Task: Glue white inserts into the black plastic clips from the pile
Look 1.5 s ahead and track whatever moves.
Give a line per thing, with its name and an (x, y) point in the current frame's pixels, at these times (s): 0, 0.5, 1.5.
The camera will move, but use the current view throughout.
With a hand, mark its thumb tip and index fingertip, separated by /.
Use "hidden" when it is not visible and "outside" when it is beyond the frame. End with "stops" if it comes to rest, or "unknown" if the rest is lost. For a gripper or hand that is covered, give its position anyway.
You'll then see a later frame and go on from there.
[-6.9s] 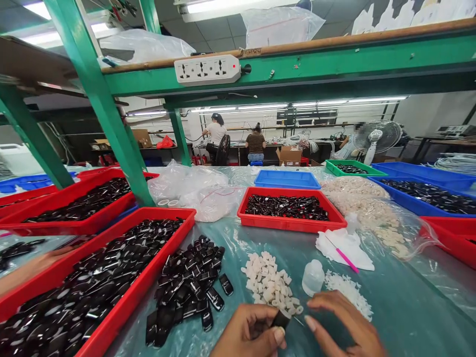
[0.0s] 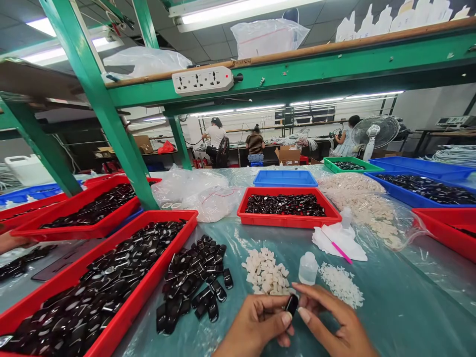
black plastic clip: (291, 305) (289, 303) (282, 313)
left hand: (295, 316)/(301, 308) (291, 311)/(296, 290) (295, 327)/(282, 313)
right hand: (302, 307)/(290, 289) (295, 307)/(283, 297) (311, 276)/(311, 267)

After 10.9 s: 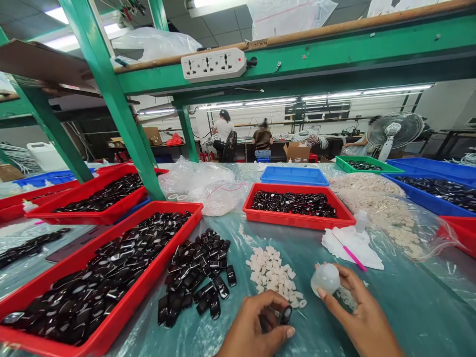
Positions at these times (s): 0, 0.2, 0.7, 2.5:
black plastic clip: (286, 315) (285, 309) (281, 304) (296, 317)
translucent plastic glue bottle: (326, 281) (318, 277) stops
left hand: (292, 332)/(289, 311) (291, 324)/(289, 307) (276, 280)/(290, 306) (303, 320)/(308, 341)
right hand: (320, 289)/(324, 268) (314, 285)/(318, 265) (309, 310)/(297, 304) unknown

